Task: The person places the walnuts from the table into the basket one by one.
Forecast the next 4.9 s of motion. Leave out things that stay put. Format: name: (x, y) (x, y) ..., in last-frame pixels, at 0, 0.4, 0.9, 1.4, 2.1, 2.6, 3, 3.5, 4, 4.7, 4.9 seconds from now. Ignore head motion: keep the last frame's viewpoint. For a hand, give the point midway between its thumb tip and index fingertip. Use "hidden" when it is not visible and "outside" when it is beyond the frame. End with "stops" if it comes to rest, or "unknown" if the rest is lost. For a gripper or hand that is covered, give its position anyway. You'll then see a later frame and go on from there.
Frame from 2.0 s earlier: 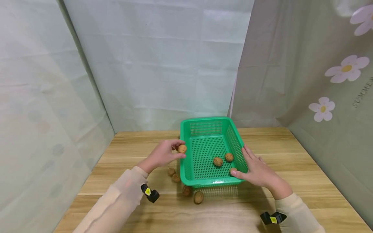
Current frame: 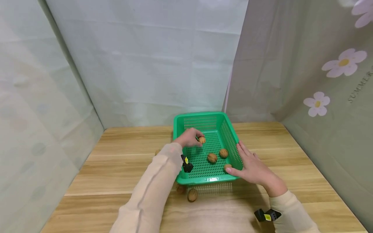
small light walnut: (202, 140) (203, 142) (210, 147) stops
round tan walnut: hidden (158, 154) (158, 154) (158, 154) (158, 154) (158, 154) (159, 154) (159, 154) (159, 155) (159, 147) (161, 145)
left hand: (197, 141) (198, 143) (198, 140) (198, 136) (159, 130) (152, 148) (155, 153) (154, 154) (154, 154) (155, 147) (157, 144)

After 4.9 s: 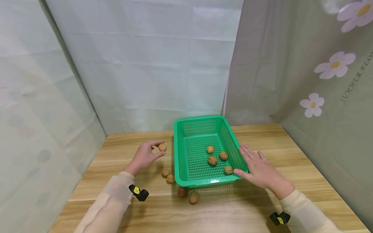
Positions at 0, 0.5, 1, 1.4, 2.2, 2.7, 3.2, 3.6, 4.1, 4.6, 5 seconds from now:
round tan walnut: (163, 148) (178, 142) (195, 132) (202, 133) (201, 145) (209, 154) stops
left hand: (158, 148) (175, 142) (192, 133) (198, 135) (197, 147) (197, 150) (199, 142) (191, 138) (153, 158) (152, 172) (159, 172)

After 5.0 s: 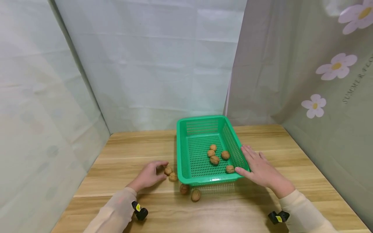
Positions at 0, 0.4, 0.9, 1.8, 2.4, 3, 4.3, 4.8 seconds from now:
oval tan walnut: (168, 171) (168, 169) (166, 170) (169, 164) (177, 158) (191, 146) (204, 133) (204, 141)
left hand: (161, 170) (164, 170) (162, 170) (166, 165) (175, 159) (190, 147) (204, 136) (201, 147)

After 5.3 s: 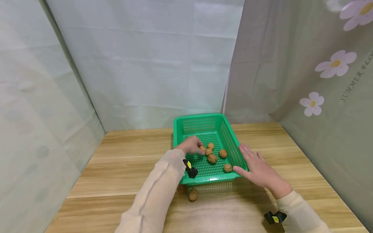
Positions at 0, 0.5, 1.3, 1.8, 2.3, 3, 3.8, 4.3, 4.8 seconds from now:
oval tan walnut: (202, 150) (207, 167) stops
oval golden walnut: (170, 176) (170, 176) (170, 176) (170, 176) (171, 177) (170, 176) (170, 160) (185, 139) (197, 124)
left hand: (199, 152) (201, 142) (163, 166) (167, 174) (167, 178) (166, 177) (167, 161) (181, 142) (194, 126)

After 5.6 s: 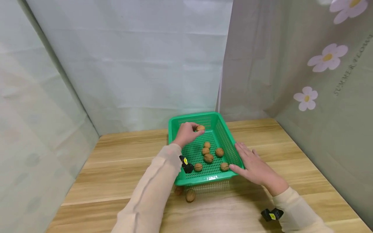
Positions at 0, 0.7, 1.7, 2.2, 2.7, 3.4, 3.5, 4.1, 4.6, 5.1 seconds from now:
oval golden walnut: (200, 128) (200, 145) (198, 148) stops
dark reddish-brown walnut: (179, 190) (179, 190) (179, 190) (179, 190) (179, 190) (179, 189) (179, 189) (179, 190) (175, 188) (165, 179)
left hand: (198, 131) (195, 144) (197, 135) (175, 146) (163, 177) (176, 190) (177, 190) (177, 191) (171, 192) (161, 180)

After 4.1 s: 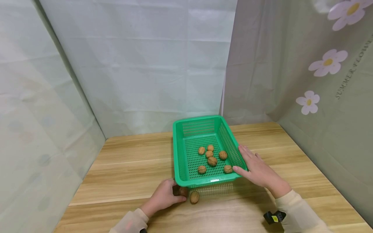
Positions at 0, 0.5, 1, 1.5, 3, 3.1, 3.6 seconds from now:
dark reddish-brown walnut: (184, 192) (179, 189) (169, 180) (165, 173) (197, 134) (199, 130) (203, 127)
left hand: (181, 192) (175, 193) (166, 181) (162, 174) (194, 135) (196, 132) (200, 129)

